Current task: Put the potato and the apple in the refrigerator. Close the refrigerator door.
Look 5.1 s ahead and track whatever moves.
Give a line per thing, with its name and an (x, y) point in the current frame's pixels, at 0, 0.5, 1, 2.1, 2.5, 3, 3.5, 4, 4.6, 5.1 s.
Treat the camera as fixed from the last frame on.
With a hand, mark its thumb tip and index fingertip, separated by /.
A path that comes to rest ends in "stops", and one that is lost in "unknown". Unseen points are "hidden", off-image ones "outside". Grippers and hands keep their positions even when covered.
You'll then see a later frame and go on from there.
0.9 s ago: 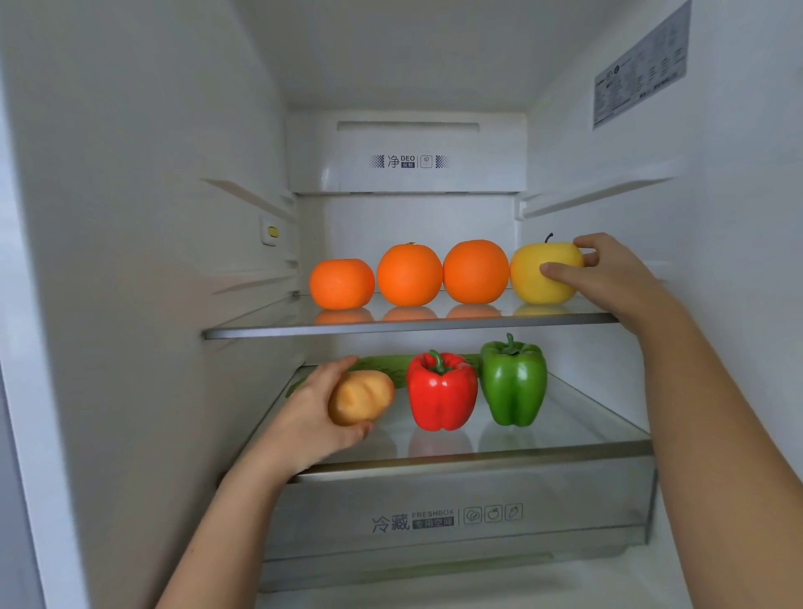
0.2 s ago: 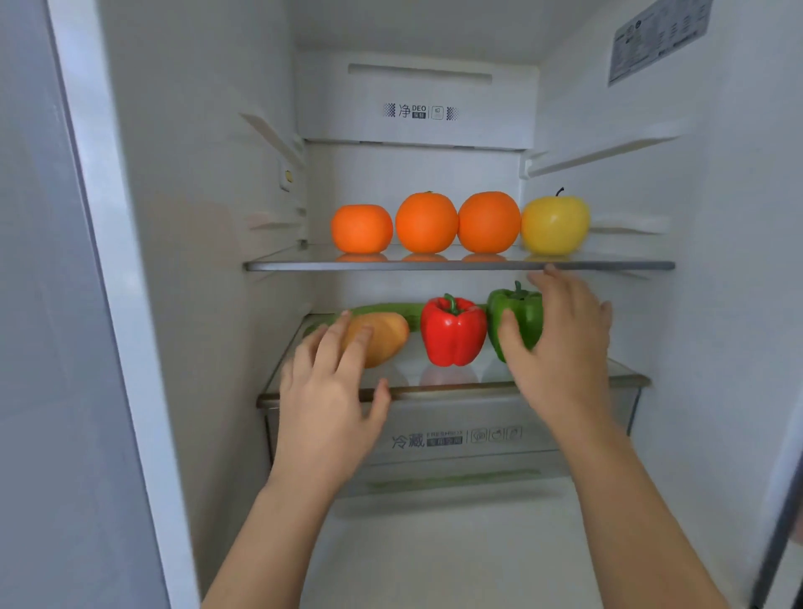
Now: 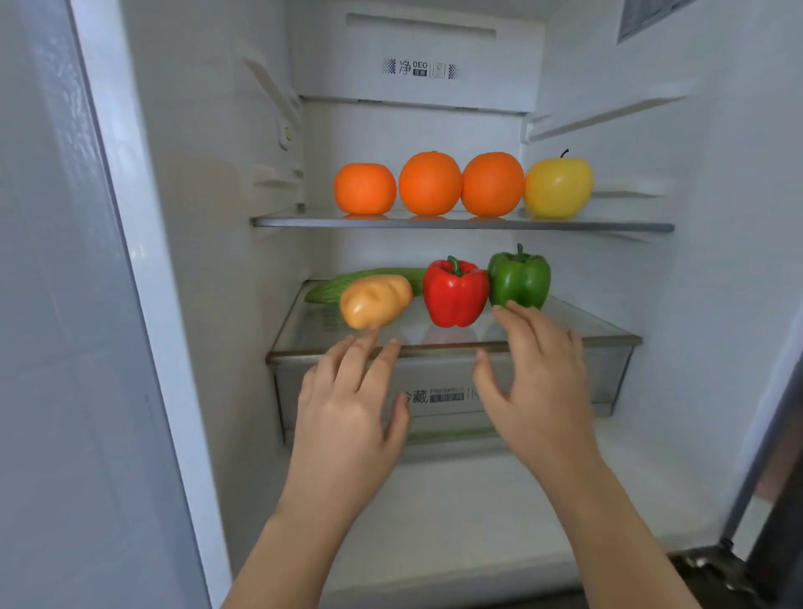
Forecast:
refrigerator door: hidden outside outside outside outside outside outside outside outside (690, 468)
left hand: (398, 392)/(387, 347) (437, 561)/(419, 494) outside unknown
right hand: (484, 350)/(496, 313) (519, 539)/(526, 476) outside unknown

